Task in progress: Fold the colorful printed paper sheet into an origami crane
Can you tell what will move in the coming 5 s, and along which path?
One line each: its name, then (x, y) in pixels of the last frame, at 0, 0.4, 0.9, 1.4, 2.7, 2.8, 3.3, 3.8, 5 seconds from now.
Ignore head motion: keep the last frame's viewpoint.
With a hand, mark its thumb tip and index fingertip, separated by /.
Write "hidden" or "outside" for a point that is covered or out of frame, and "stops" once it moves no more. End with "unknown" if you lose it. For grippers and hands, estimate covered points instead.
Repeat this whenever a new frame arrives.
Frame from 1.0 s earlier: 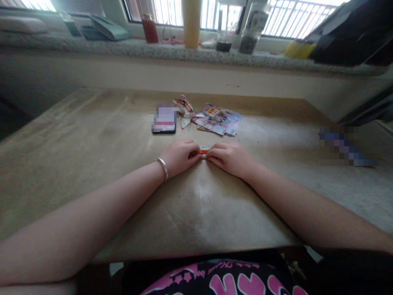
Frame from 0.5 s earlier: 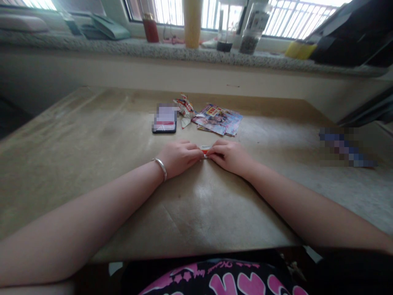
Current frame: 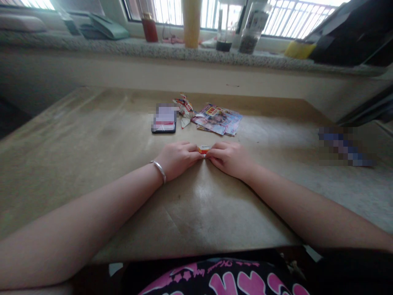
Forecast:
left hand: (200, 158)/(203, 157) (201, 158)/(203, 158) (201, 159)/(204, 158) (196, 160)/(202, 160) (199, 165)/(207, 159) (199, 164)/(208, 160) (194, 163)/(196, 162) (195, 161)/(201, 154) (197, 165)/(205, 155)
right hand: (210, 157)/(206, 157) (210, 157)/(206, 157) (211, 158)/(206, 158) (214, 158)/(207, 159) (221, 159)/(215, 161) (220, 158)/(215, 161) (220, 157)/(216, 161) (218, 156)/(209, 153) (210, 161)/(205, 157)

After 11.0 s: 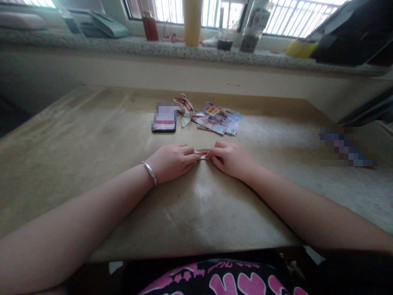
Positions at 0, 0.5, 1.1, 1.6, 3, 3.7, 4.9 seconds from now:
left hand: (196, 162)/(199, 159) (196, 163)/(205, 158) (196, 163)/(204, 158) (193, 163)/(201, 161) (195, 157)/(202, 153) (200, 159)/(199, 157) (197, 152)/(200, 151)
right hand: (211, 156)/(209, 158) (211, 157)/(209, 159) (212, 158)/(208, 159) (218, 159)/(213, 161) (208, 160)/(207, 156) (207, 157)/(206, 157) (207, 151)/(205, 150)

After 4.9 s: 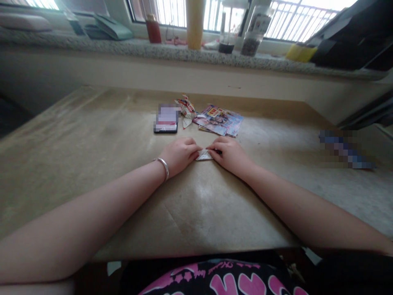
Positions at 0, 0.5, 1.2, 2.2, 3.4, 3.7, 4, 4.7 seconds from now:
left hand: (199, 153)/(201, 152) (196, 154)/(200, 154) (200, 157)/(198, 158) (197, 156)/(192, 158) (198, 158)/(199, 158) (197, 156)/(198, 159) (200, 155)/(199, 159) (198, 155)/(201, 157)
right hand: (209, 151)/(207, 151) (209, 155)/(209, 154) (207, 159)/(207, 159) (216, 157)/(215, 158) (214, 154)/(215, 158) (214, 153)/(212, 150) (211, 155)/(210, 156) (211, 155)/(212, 158)

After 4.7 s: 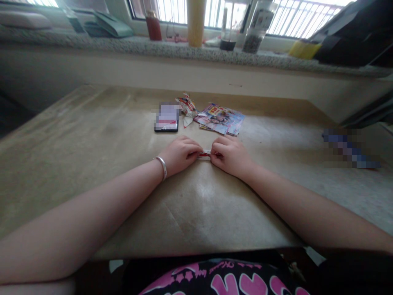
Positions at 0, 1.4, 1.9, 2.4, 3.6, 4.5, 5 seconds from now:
left hand: (200, 153)/(203, 156) (202, 159)/(204, 157) (204, 164)/(204, 165) (203, 165)/(212, 157) (207, 172)/(208, 157) (200, 165)/(207, 159) (201, 162)/(205, 160)
right hand: (213, 154)/(213, 157) (211, 159)/(212, 160) (213, 156)/(212, 158) (215, 158)/(212, 159) (215, 156)/(211, 158) (215, 163)/(211, 161) (214, 161)/(213, 162)

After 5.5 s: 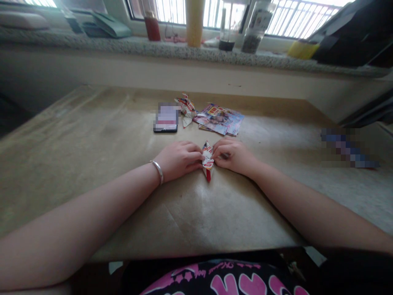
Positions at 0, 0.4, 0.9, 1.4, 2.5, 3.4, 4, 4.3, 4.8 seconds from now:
left hand: (202, 165)/(203, 161) (204, 164)/(200, 163) (204, 161)/(198, 161) (200, 159)/(197, 158) (202, 156)/(199, 158) (203, 156)/(199, 155) (204, 156)/(201, 153) (204, 155)/(203, 155) (204, 155)/(202, 157)
right hand: (214, 159)/(214, 162) (214, 160)/(211, 163) (209, 163)/(210, 162) (210, 159)/(209, 159) (209, 155)/(212, 159) (207, 155)/(210, 140) (207, 155)/(208, 152) stops

